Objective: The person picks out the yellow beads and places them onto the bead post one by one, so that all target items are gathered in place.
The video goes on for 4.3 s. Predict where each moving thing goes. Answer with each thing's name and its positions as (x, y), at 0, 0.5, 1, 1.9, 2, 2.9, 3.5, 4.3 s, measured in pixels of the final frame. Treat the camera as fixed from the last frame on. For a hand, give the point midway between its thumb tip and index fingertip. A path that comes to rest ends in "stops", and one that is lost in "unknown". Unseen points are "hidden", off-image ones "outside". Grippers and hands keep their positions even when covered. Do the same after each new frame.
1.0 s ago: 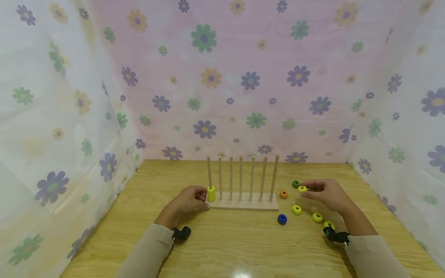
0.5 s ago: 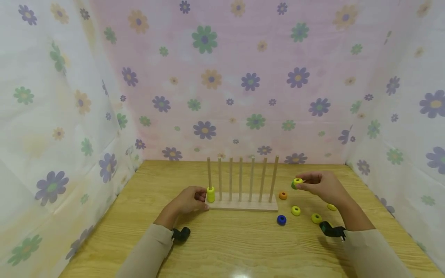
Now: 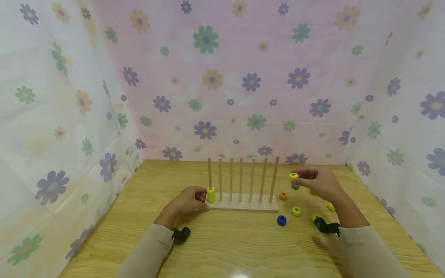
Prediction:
yellow bead: (293, 177) (291, 170) (289, 167) (282, 162) (281, 162) (269, 160) (260, 160) (252, 161)
right hand: (296, 177) (294, 173) (291, 169) (285, 164) (285, 164) (273, 162) (264, 162) (255, 162)

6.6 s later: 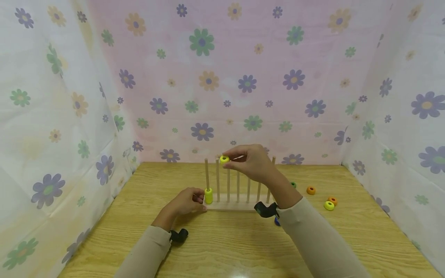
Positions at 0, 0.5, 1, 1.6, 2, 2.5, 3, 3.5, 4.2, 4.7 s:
yellow bead: (224, 160) (220, 157) (214, 157) (209, 158) (207, 158) stops
right hand: (227, 161) (222, 159) (216, 159) (211, 158) stops

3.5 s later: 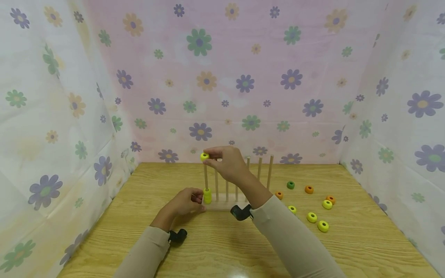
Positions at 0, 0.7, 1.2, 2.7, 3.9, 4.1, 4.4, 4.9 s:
yellow bead: (204, 157) (204, 158) (204, 158) (204, 159) (207, 187) stops
right hand: (207, 158) (206, 158) (206, 159) (206, 159) (209, 156) (213, 156) (222, 158) (236, 162)

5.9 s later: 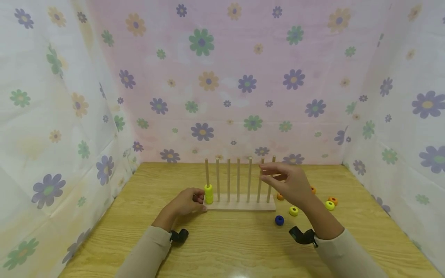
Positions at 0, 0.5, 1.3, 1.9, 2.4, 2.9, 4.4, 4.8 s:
right hand: (265, 174) (280, 181) (296, 191) (300, 204) (302, 208) (299, 210) (297, 208) (298, 206)

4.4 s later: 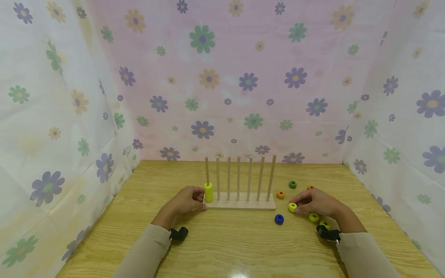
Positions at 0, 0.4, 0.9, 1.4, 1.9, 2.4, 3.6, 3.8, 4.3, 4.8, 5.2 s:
yellow bead: (292, 207) (292, 205) (292, 205) (291, 203) (289, 197) (286, 191) (278, 178) (276, 176) (271, 173) (266, 172) (261, 172)
right hand: (297, 207) (298, 206) (297, 205) (297, 203) (295, 198) (292, 193) (283, 181) (282, 179) (277, 177) (271, 175) (266, 175)

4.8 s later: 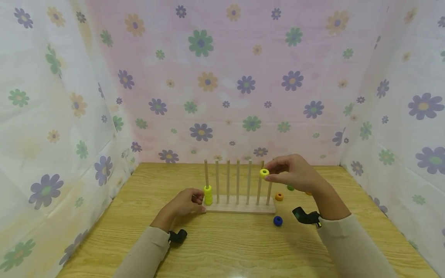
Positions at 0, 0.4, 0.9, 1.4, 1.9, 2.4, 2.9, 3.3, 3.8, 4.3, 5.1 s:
yellow bead: (264, 173) (259, 173) (252, 173) (249, 175) (241, 174) (235, 173) (229, 171) (225, 169) (220, 165) (218, 163) (212, 160)
right hand: (269, 176) (265, 176) (257, 176) (253, 178) (246, 177) (239, 176) (233, 174) (229, 172) (224, 168) (222, 166) (215, 162)

